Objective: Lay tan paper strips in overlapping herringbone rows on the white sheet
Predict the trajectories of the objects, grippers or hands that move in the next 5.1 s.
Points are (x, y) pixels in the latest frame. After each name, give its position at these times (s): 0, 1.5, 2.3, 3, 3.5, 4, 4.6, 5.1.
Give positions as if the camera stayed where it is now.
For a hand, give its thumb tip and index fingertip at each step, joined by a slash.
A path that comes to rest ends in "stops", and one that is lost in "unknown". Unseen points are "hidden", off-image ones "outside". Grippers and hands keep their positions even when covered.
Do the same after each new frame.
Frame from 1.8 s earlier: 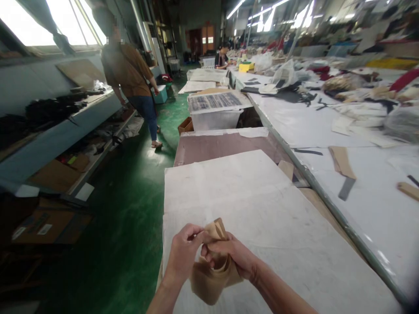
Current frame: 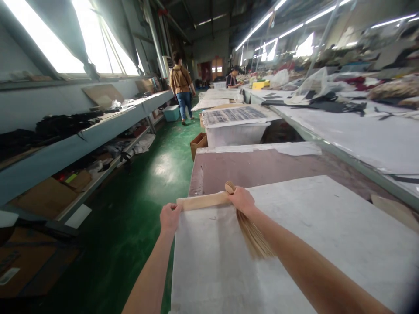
bundle of tan paper strips: (247, 227) (257, 227) (285, 310) (265, 256) (258, 238) stops
tan paper strip: hidden hidden (238, 235) (212, 214) (210, 204) stops
left hand: (179, 206)/(178, 210) (176, 207)/(167, 207) (238, 233)/(239, 239) (182, 215)/(182, 217) unknown
right hand: (229, 195)/(232, 195) (240, 193)/(239, 195) (248, 270)/(236, 260) (242, 214)/(245, 216) (236, 200)/(238, 199) (238, 202)/(240, 202) stops

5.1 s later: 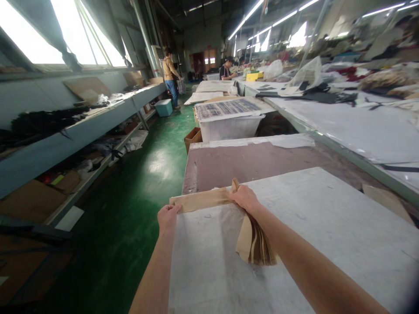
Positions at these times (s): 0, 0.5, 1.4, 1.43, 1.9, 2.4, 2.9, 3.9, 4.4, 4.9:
bundle of tan paper strips: (252, 230) (255, 230) (253, 230) (253, 230) (253, 226) (268, 226) (285, 313) (302, 278) (274, 242) (269, 241)
tan paper strip: hidden hidden hidden hidden hidden hidden (277, 248) (226, 221) (214, 205) (212, 205)
left hand: (180, 204)/(176, 210) (180, 204)/(177, 210) (178, 203)/(177, 211) (178, 203)/(176, 211) (178, 204)/(170, 205) (167, 201)/(169, 202) (262, 254)/(252, 241) (193, 216)/(193, 222) (188, 209)/(186, 216) (190, 209)/(186, 216)
right hand: (231, 197)/(234, 198) (232, 195)/(237, 199) (233, 198)/(236, 200) (233, 197)/(236, 199) (231, 196)/(235, 195) (249, 197)/(252, 203) (269, 268)/(262, 262) (259, 227)/(262, 227) (241, 201)/(245, 204) (242, 197)/(247, 196)

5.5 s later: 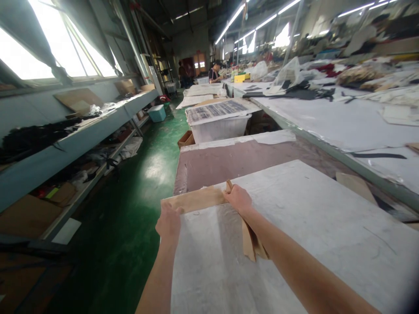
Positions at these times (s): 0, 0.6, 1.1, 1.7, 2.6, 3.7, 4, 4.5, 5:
bundle of tan paper strips: (248, 229) (281, 283) (286, 285) (279, 246) (261, 229) (273, 233) (288, 285) (298, 277) (324, 295)
tan paper strip: hidden hidden (240, 225) (214, 212) (205, 205) (208, 205) stops
tan paper strip: hidden hidden hidden hidden hidden hidden (267, 220) (264, 239) (246, 245)
left hand: (180, 208)/(173, 207) (228, 215)/(228, 215) (239, 227)/(240, 240) (186, 216)/(187, 219) (185, 211)/(185, 218) (194, 212)/(199, 213) (246, 215)/(240, 216) (237, 223)/(240, 227) (215, 228)/(216, 235)
right hand: (224, 192)/(230, 193) (250, 234)/(244, 233) (252, 250)/(242, 244) (241, 209)/(243, 210) (232, 194)/(238, 195) (241, 200)/(241, 197) (250, 234)/(251, 235) (264, 254)/(252, 245) (279, 271)/(271, 266)

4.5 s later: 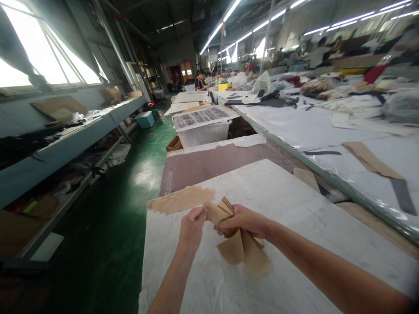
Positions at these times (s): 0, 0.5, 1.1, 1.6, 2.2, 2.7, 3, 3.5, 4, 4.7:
bundle of tan paper strips: (244, 241) (265, 253) (267, 250) (283, 262) (307, 276) (331, 272) outside outside outside hidden
tan paper strip: (215, 214) (212, 223) (214, 226) (220, 232) (242, 257) (236, 269) (234, 269) (230, 270) stops
tan paper strip: hidden hidden hidden hidden hidden hidden hidden (209, 289) (217, 295) (254, 302)
left hand: (206, 210)/(210, 214) (190, 216)/(192, 222) (195, 224)/(193, 220) (200, 228)/(197, 227) (217, 256)/(211, 251) (201, 282)/(194, 267) (203, 285)/(190, 267) (200, 293)/(185, 277) (198, 303)/(188, 276) (232, 313)/(225, 310)
right hand: (222, 228)/(216, 225) (237, 242)/(234, 241) (240, 231)/(238, 231) (258, 241)/(256, 239) (293, 270)/(290, 263) (318, 259)/(318, 254) outside/(339, 313) (228, 306)/(213, 280) (241, 295)/(229, 291) unknown

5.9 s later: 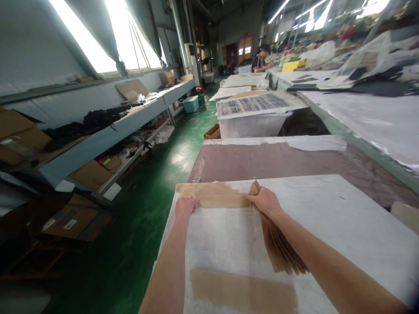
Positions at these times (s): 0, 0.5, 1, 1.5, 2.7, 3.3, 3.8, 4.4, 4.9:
bundle of tan paper strips: (278, 237) (275, 238) (271, 235) (270, 234) (274, 232) outside outside (308, 272) (287, 251)
tan paper strip: (244, 291) (244, 291) (244, 291) (244, 291) (244, 291) (242, 299) outside (237, 224) (228, 208)
right hand: (247, 196)/(254, 195) (247, 197)/(254, 195) (248, 198)/(253, 195) (250, 201)/(255, 197) (258, 208)/(262, 201) outside/(289, 310) outside (274, 225)/(276, 222) (257, 205)/(260, 202)

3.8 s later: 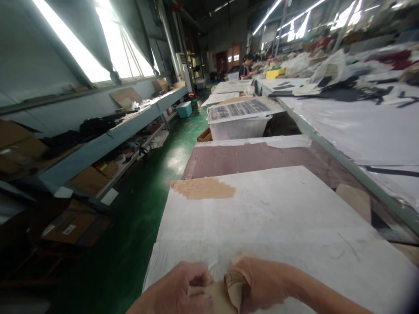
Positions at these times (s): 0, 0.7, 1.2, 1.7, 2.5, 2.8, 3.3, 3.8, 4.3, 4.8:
bundle of tan paper strips: (234, 290) (267, 231) (260, 225) (255, 221) (251, 220) (252, 219) (257, 219) (283, 251) (304, 275) (308, 275)
tan paper strip: (211, 297) (221, 207) (216, 198) (215, 197) (215, 197) (216, 197) (220, 199) stops
tan paper strip: hidden hidden hidden hidden hidden hidden hidden (272, 208) (273, 225) (268, 231)
left hand: (207, 302)/(207, 297) (198, 203)/(200, 206) (193, 195)/(193, 202) (194, 196)/(192, 200) (194, 195)/(192, 201) (195, 193)/(193, 191) (220, 212)/(211, 202) (268, 214)/(264, 207) (271, 222)/(265, 219) (274, 235)/(263, 229)
right hand: outside/(242, 307) (245, 203)/(248, 202) (238, 193)/(241, 191) (239, 192)/(244, 189) (241, 194)/(243, 190) (241, 194)/(243, 189) (245, 190)/(250, 191) (270, 219)/(269, 217) (274, 240)/(267, 245) (270, 243)/(267, 237)

